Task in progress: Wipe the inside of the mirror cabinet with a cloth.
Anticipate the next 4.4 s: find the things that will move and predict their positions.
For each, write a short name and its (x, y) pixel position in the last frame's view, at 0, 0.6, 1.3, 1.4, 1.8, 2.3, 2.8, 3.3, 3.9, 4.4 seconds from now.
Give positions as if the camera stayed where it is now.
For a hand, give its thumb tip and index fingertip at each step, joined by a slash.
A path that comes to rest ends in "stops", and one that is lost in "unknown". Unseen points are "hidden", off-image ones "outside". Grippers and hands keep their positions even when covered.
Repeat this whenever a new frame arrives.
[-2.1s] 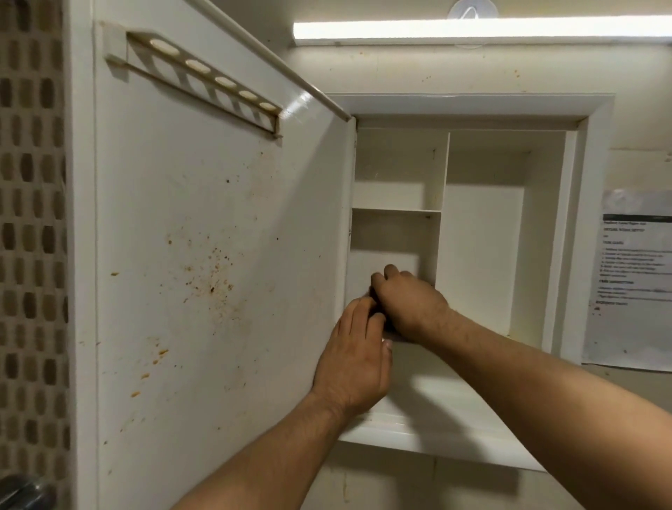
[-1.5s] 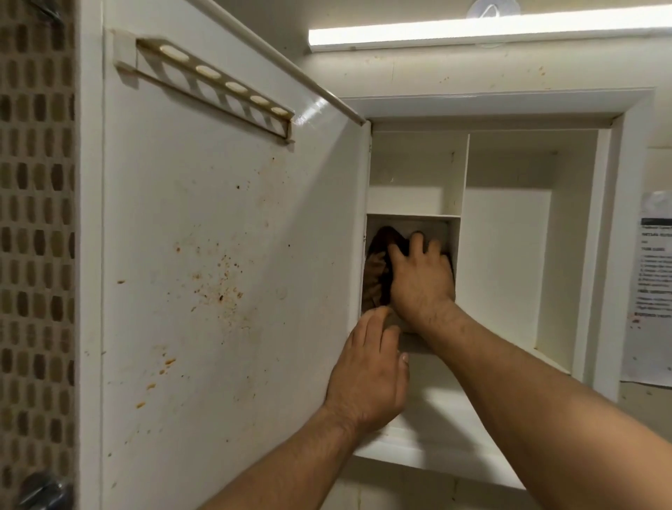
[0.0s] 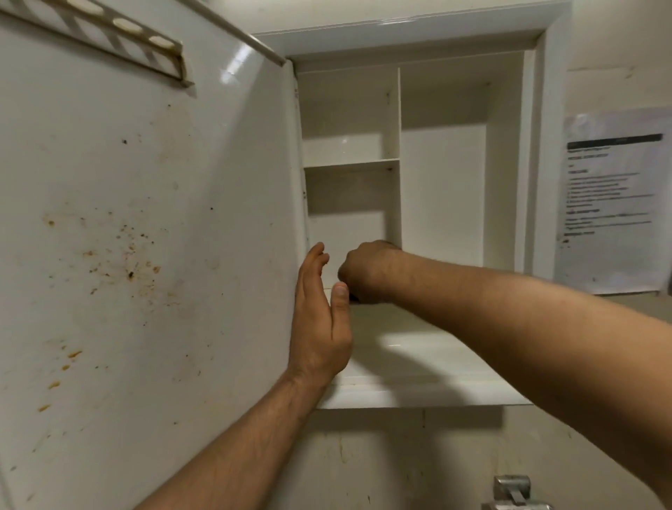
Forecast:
brown patterned cloth: (354, 297) (326, 276) (331, 296) (327, 289) (354, 290) (360, 290) (343, 287) (323, 291) (369, 337) (373, 311)
left hand: (337, 280)/(321, 246) (309, 276)/(317, 259) (311, 291)/(317, 275) (310, 292)/(316, 275) (315, 294)/(315, 276) (339, 300)/(335, 279) (351, 331)/(332, 292) (343, 346)/(340, 322) (349, 397)/(356, 385) (346, 393)/(351, 362)
right hand: (348, 292)/(360, 286) (315, 273)/(311, 266) (331, 262)/(326, 269) (325, 272)/(319, 277) (354, 280)/(361, 274) (346, 286)/(365, 282) (339, 281)/(344, 282) (320, 284)/(328, 285) (375, 356)/(366, 330) (358, 317)/(364, 314)

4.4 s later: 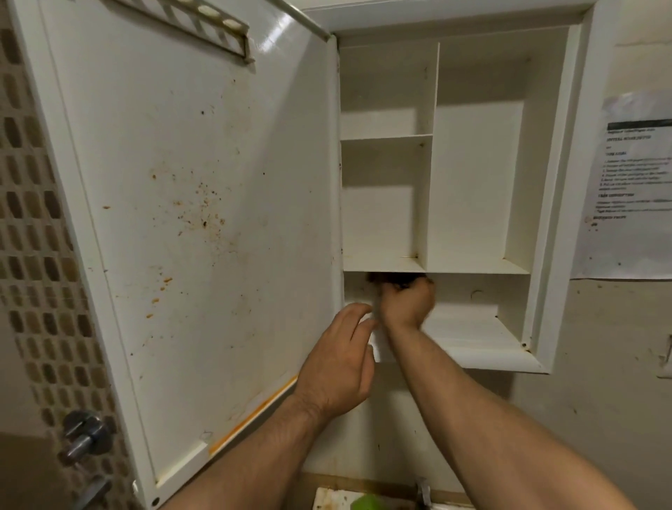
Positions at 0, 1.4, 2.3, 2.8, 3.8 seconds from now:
brown patterned cloth: (396, 280) (417, 263) (354, 248) (351, 251) (362, 312)
left hand: (367, 346)/(373, 320) (364, 318)/(362, 271) (366, 320)/(364, 279) (367, 338)/(366, 320) (370, 371)/(366, 355)
right hand: (382, 284)/(387, 281) (398, 249)/(399, 248) (360, 241)/(357, 240) (359, 250)/(352, 243) (380, 315)/(370, 315)

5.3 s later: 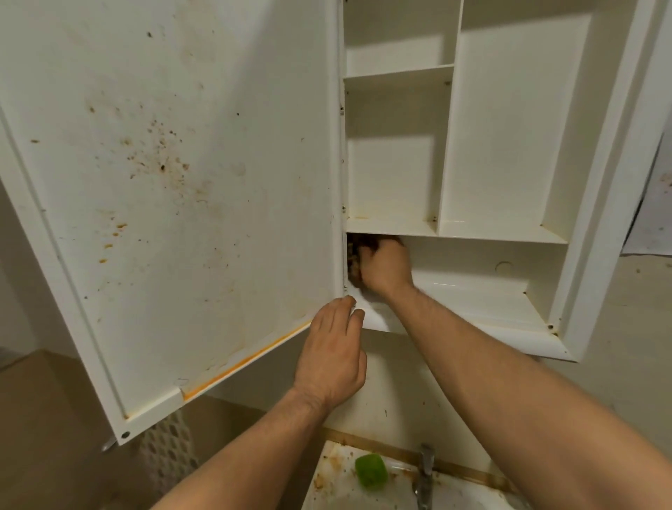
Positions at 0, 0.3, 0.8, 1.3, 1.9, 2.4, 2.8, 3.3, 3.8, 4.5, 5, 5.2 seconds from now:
brown patterned cloth: (359, 258) (363, 286) (386, 323) (520, 341) (361, 270) (377, 295) (466, 301) (389, 301) (480, 320) (367, 252) outside outside
white mirrored cabinet door: (184, 158) (184, 158) (184, 158) (184, 158) (184, 158) (184, 158) (184, 158) (184, 158) (184, 158) (184, 158) (184, 158) (216, 171)
left hand: (352, 346)/(354, 317) (356, 344)/(356, 307) (379, 338)/(372, 280) (380, 358)/(387, 313) (370, 358)/(375, 318) (365, 349)/(373, 320) (367, 349)/(375, 316) (361, 353)/(372, 318) (364, 348)/(371, 319) (339, 324)/(336, 270) (142, 123)/outside (93, 54)/outside
right hand: (369, 249)/(366, 258) (374, 288)/(363, 288) (380, 320)/(382, 319) (530, 341)/(546, 346) (360, 278)/(358, 268) (386, 288)/(373, 282) (471, 303)/(472, 304) (408, 313)/(386, 295) (489, 351)/(479, 332) (384, 252)/(378, 222) outside outside

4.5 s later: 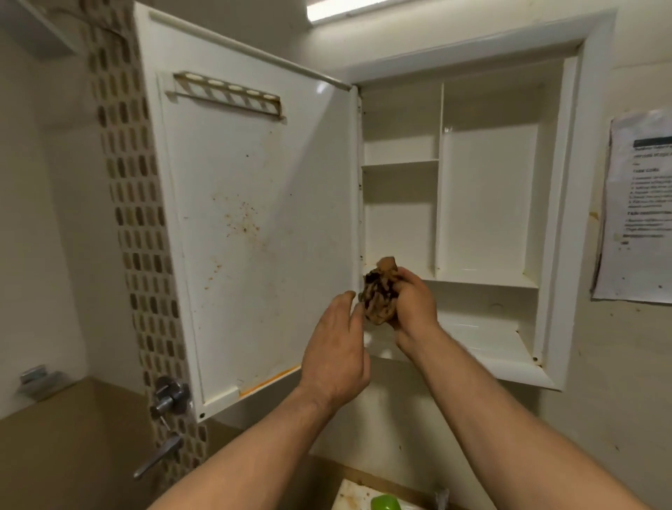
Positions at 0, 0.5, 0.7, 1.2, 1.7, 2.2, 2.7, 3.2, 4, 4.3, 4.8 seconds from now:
brown patterned cloth: (380, 291) (324, 124) (316, 100) (321, 98) (335, 101) (268, 157) (225, 133) (287, 157) (285, 273) (338, 224) (282, 332)
white mirrored cabinet door: (265, 226) (265, 226) (275, 231) (274, 234) (278, 233) (279, 234) (281, 233) (283, 233) (275, 225) (270, 216) (272, 214)
left hand: (357, 347)/(355, 304) (244, 208)/(204, 133) (222, 172)/(157, 110) (216, 168)/(155, 119) (217, 175)/(153, 123) (215, 160)/(154, 119) (207, 173)/(158, 139) (204, 180)/(150, 146) (226, 252)/(160, 216) (223, 254)/(158, 222) (222, 266)/(162, 234)
right hand: (393, 291)/(388, 268) (328, 127)/(342, 103) (295, 115)/(315, 80) (284, 103)/(310, 69) (304, 108)/(321, 79) (238, 182)/(257, 135) (192, 177)/(203, 115) (265, 179)/(280, 137) (274, 309)/(266, 265) (321, 244)/(335, 210) (249, 358)/(268, 311)

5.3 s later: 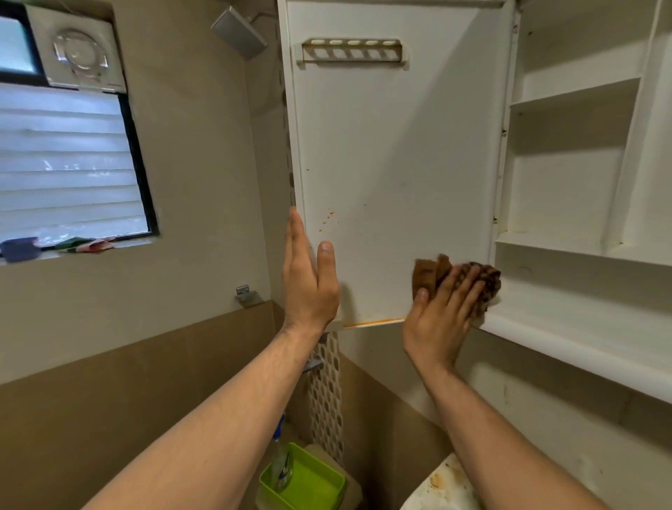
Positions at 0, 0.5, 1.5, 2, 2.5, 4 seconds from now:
brown patterned cloth: (456, 284) (369, 323) (336, 201) (328, 105) (323, 176) (341, 214)
left hand: (325, 240)/(293, 210) (326, 243)/(295, 218) (294, 205)/(305, 195) (291, 108)/(295, 100) (290, 133)/(293, 121) (298, 195)/(292, 178)
right hand: (426, 293)/(463, 273) (359, 347)/(363, 318) (305, 249)/(306, 201) (293, 160)/(297, 101) (306, 223)/(293, 172) (312, 259)/(311, 213)

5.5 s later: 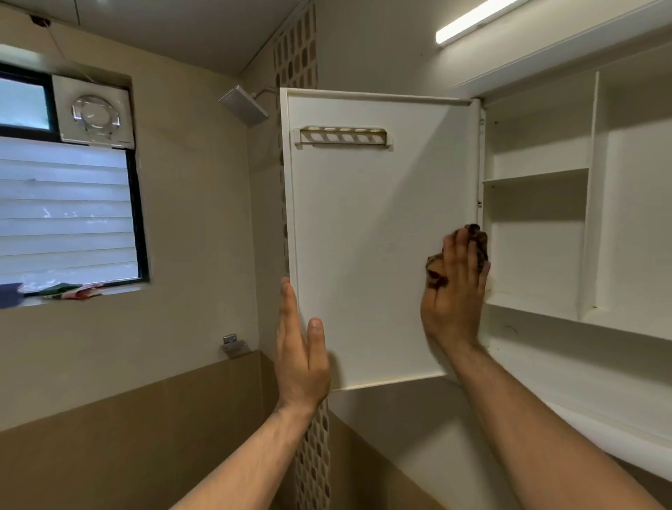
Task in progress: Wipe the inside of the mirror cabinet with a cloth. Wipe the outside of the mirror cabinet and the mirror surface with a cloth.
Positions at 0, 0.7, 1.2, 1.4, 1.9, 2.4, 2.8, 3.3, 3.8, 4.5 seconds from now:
brown patterned cloth: (458, 258) (335, 365) (465, 368) (459, 368) (408, 370) (326, 388) (302, 416) outside (424, 394) (440, 239)
white mirrored cabinet door: (383, 242) (382, 240) (383, 239) (380, 238) (377, 240) (354, 238) (347, 236) (418, 271) (511, 236) (511, 236)
left hand: (313, 318)/(287, 284) (306, 365)/(290, 332) (310, 374)/(290, 340) (309, 376)/(289, 341) (313, 377)/(289, 340) (287, 381)/(296, 348) (291, 394)/(312, 371) (302, 427)/(328, 381) (390, 378)/(407, 344) (428, 269)/(430, 230)
right hand: (440, 275)/(454, 234) (314, 413)/(313, 365) (478, 378)/(465, 367) (467, 379)/(461, 358) (417, 374)/(414, 345) (332, 396)/(332, 363) (303, 432)/(306, 397) (333, 455)/(332, 455) (426, 404)/(433, 374) (441, 246)/(448, 214)

